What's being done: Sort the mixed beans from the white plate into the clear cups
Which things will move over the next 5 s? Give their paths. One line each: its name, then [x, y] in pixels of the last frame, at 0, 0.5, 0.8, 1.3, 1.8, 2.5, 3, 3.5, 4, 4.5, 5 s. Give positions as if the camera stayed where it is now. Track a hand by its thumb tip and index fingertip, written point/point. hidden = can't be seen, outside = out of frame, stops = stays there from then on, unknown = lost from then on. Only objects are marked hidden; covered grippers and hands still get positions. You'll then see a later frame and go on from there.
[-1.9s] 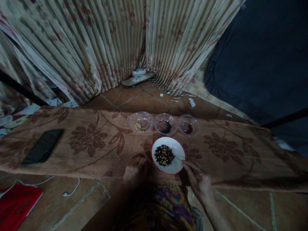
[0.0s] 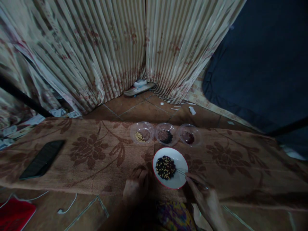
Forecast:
metal chopsticks: [191, 178] [191, 179] [191, 178] [191, 178] [190, 179] [190, 178] [191, 179] [191, 181] [191, 180] [195, 179] [208, 142]
right hand: [188, 179]/[185, 178] [189, 179]/[185, 177] [189, 179]/[185, 178] [188, 178]/[185, 177] [187, 179]/[184, 178] [188, 179]/[185, 179] [188, 179]/[186, 178] [187, 181]/[184, 179] [188, 181]/[185, 180] [192, 179]/[189, 178] [205, 139]/[204, 140]

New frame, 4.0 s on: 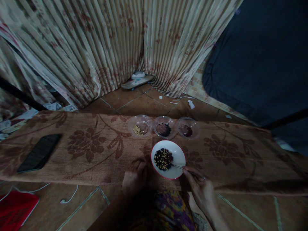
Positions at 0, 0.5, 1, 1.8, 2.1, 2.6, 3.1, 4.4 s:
metal chopsticks: [188, 171] [192, 169] [206, 134] [186, 169] stops
right hand: [185, 171]/[182, 170] [189, 169]/[187, 168] [204, 131]/[202, 132] [184, 169]/[180, 167] stops

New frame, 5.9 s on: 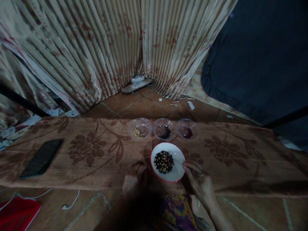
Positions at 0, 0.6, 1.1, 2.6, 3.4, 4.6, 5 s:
metal chopsticks: [187, 167] [184, 167] [192, 165] [182, 162] [201, 155] [183, 163] [183, 163]
right hand: [184, 168]/[182, 167] [183, 168]/[180, 167] [190, 166]/[187, 164] [181, 163]/[179, 162] [194, 153]/[192, 152] [182, 163]/[179, 163] [181, 163]/[179, 163]

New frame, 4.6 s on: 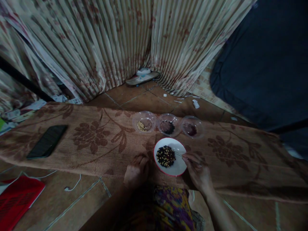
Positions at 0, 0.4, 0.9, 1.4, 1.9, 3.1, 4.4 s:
metal chopsticks: [186, 158] [186, 159] [185, 159] [185, 159] [185, 160] [207, 148] [189, 160]
right hand: [185, 159]/[182, 158] [184, 159]/[181, 159] [183, 160]/[181, 159] [183, 159]/[180, 159] [184, 160]/[180, 159] [203, 147]/[200, 146] [186, 160]/[182, 160]

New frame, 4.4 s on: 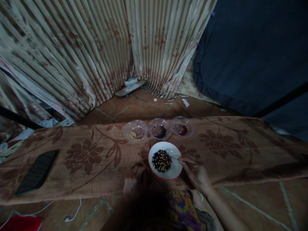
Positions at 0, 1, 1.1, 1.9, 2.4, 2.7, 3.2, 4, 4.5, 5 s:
metal chopsticks: [183, 161] [181, 161] [181, 161] [200, 136] [183, 162] [180, 161] [179, 162] [196, 137] [187, 162] [179, 158]
right hand: [180, 161]/[177, 162] [179, 161]/[177, 162] [179, 161]/[177, 162] [196, 136]/[193, 136] [181, 162]/[179, 162] [178, 162]/[176, 161] [177, 163]/[175, 162] [193, 136]/[191, 136] [183, 163]/[182, 160] [177, 160]/[175, 158]

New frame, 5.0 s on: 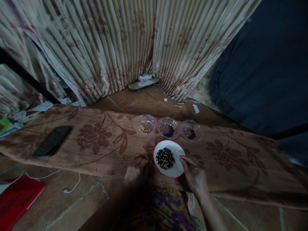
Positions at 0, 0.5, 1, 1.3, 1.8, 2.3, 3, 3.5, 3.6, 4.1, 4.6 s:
metal chopsticks: [184, 159] [183, 159] [182, 159] [183, 159] [164, 128] [187, 154] [188, 168] [188, 168] [189, 167] [211, 136] [192, 165]
right hand: [182, 160]/[179, 158] [181, 160]/[179, 158] [180, 159]/[177, 159] [181, 159]/[178, 158] [164, 130]/[161, 129] [183, 153]/[181, 152] [185, 168]/[183, 167] [185, 167]/[183, 167] [187, 168]/[185, 167] [209, 135]/[208, 135] [190, 164]/[187, 163]

